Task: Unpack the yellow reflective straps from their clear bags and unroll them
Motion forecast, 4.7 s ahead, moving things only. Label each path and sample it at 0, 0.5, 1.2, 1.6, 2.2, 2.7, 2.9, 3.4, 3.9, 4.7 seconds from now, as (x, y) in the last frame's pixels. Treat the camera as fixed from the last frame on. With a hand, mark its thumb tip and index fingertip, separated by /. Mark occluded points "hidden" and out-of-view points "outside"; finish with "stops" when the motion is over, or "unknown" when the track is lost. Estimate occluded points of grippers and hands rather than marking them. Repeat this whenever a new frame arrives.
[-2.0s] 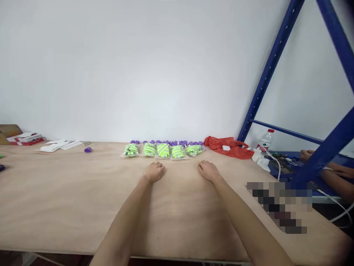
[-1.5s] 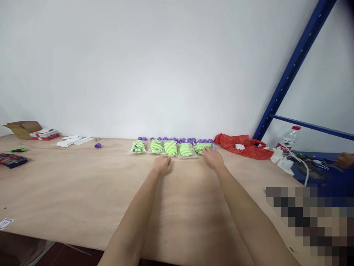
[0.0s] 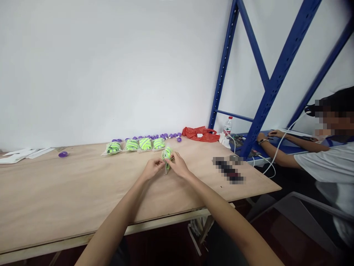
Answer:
yellow reflective strap: (167, 155) (161, 150) (167, 151) (168, 153) (161, 153) (164, 155) (164, 154) (164, 154) (165, 153) (166, 156)
clear plastic bag: (167, 159) (162, 153) (168, 151) (168, 153) (162, 152) (164, 155) (164, 154) (164, 154) (163, 153) (155, 155)
left hand: (166, 162)/(166, 165) (163, 157)/(165, 160) (161, 157)/(161, 157) (157, 153)/(158, 153) (151, 150)/(152, 152) (154, 151)/(155, 154) (154, 151)/(155, 153) (156, 151)/(154, 151) (153, 150)/(152, 151) (147, 149)/(146, 152)
right hand: (167, 158)/(170, 159) (165, 158)/(167, 159) (178, 151)/(180, 154) (179, 149)/(178, 151) (174, 151)/(174, 149) (171, 157)/(170, 151) (173, 153)/(171, 153) (170, 156)/(169, 152) (174, 152)/(172, 152) (171, 161)/(171, 153)

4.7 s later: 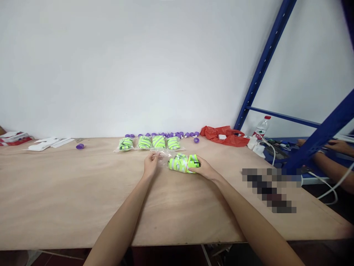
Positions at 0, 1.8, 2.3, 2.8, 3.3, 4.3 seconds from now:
yellow reflective strap: (184, 163) (178, 191) (179, 193) (179, 179) (183, 163) (182, 166)
clear plastic bag: (170, 160) hidden (191, 145) stops
left hand: (161, 152)/(160, 154) (182, 169)/(181, 168) (180, 172)/(175, 178) (178, 168)/(171, 177) (174, 165)/(177, 160) (183, 169)/(178, 156)

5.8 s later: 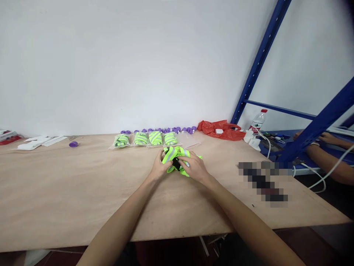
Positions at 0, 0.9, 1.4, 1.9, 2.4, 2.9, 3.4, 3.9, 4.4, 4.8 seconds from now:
yellow reflective strap: (179, 160) (176, 156) (174, 158) (181, 190) (219, 130) (219, 139) stops
yellow reflective strap: (170, 138) (170, 138) (170, 138) (170, 138) (170, 138) (171, 138) (179, 155) (176, 157) (180, 175) (180, 172)
clear plastic bag: (170, 140) (170, 140) (170, 140) (170, 140) (170, 140) (172, 138) (180, 154) (177, 157) (181, 175) (180, 171)
left hand: (173, 161)/(170, 149) (171, 155)/(168, 148) (158, 152)/(159, 148) (174, 155)/(172, 149) (165, 154)/(167, 148) (174, 142)/(172, 139) (182, 157)/(177, 161) (173, 154)/(170, 159) (180, 162)/(181, 161) (167, 167)/(164, 174)
right hand: (181, 163)/(176, 159) (181, 164)/(179, 160) (192, 150)/(193, 151) (178, 167)/(180, 155) (215, 123)/(217, 117) (203, 167)/(201, 165) (179, 151)/(178, 160) (187, 159)/(192, 162) (184, 178)/(181, 168) (192, 165)/(195, 170)

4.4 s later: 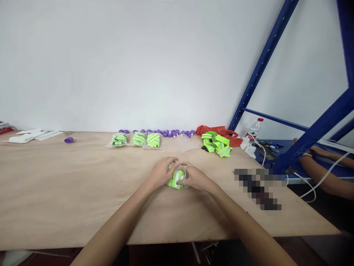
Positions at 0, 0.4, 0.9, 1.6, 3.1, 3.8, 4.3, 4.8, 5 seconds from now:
yellow reflective strap: (177, 178) (177, 174) (215, 185) (199, 184) (191, 212) (181, 200) (183, 192) stops
clear plastic bag: (178, 178) (177, 174) (178, 143) stops
left hand: (178, 165)/(179, 164) (165, 168)/(161, 175) (172, 129)/(168, 124) (171, 153)/(173, 163) (196, 189)/(196, 172) (181, 173)/(185, 179) (182, 173)/(184, 167) (181, 175)/(183, 162) (184, 177)/(186, 165)
right hand: (181, 181)/(178, 170) (190, 168)/(192, 173) (240, 182)/(243, 188) (230, 185)/(231, 187) (196, 181)/(200, 170) (197, 180)/(183, 176) (185, 175)/(182, 174) (181, 173)/(178, 166) (183, 172)/(180, 165)

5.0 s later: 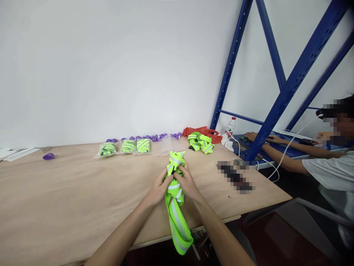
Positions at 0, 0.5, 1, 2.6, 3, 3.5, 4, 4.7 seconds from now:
yellow reflective strap: (175, 188) (174, 181) (172, 182) (198, 132) (197, 140) stops
yellow reflective strap: (143, 146) (143, 146) (143, 146) (143, 146) (143, 143) (165, 198) (174, 202) (178, 196)
clear plastic bag: (143, 147) (143, 147) (143, 147) (143, 147) (144, 145) (173, 196) (180, 200) (183, 198)
left hand: (173, 175)/(175, 165) (171, 172)/(170, 164) (165, 165)/(164, 162) (144, 155)/(147, 149) (144, 148)/(143, 150) (181, 191)/(177, 197) (185, 191)/(181, 194) (180, 206)/(179, 182)
right hand: (173, 171)/(169, 165) (171, 174)/(168, 170) (167, 181)/(168, 165) (205, 122)/(205, 121) (205, 169)/(204, 167) (177, 188)/(174, 194) (186, 193)/(187, 197) unknown

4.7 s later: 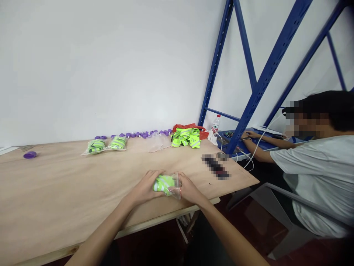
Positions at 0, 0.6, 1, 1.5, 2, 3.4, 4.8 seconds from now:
yellow reflective strap: (164, 185) (160, 188) (157, 187) (175, 184) (179, 180) (162, 183) (152, 162)
clear plastic bag: (168, 185) (162, 188) (161, 188) (149, 179) (137, 142) stops
left hand: (166, 193)/(166, 173) (152, 198)/(158, 174) (154, 196)/(158, 174) (138, 180)/(144, 165) (137, 146)/(135, 137) (144, 159)/(150, 157) (147, 162)/(148, 153)

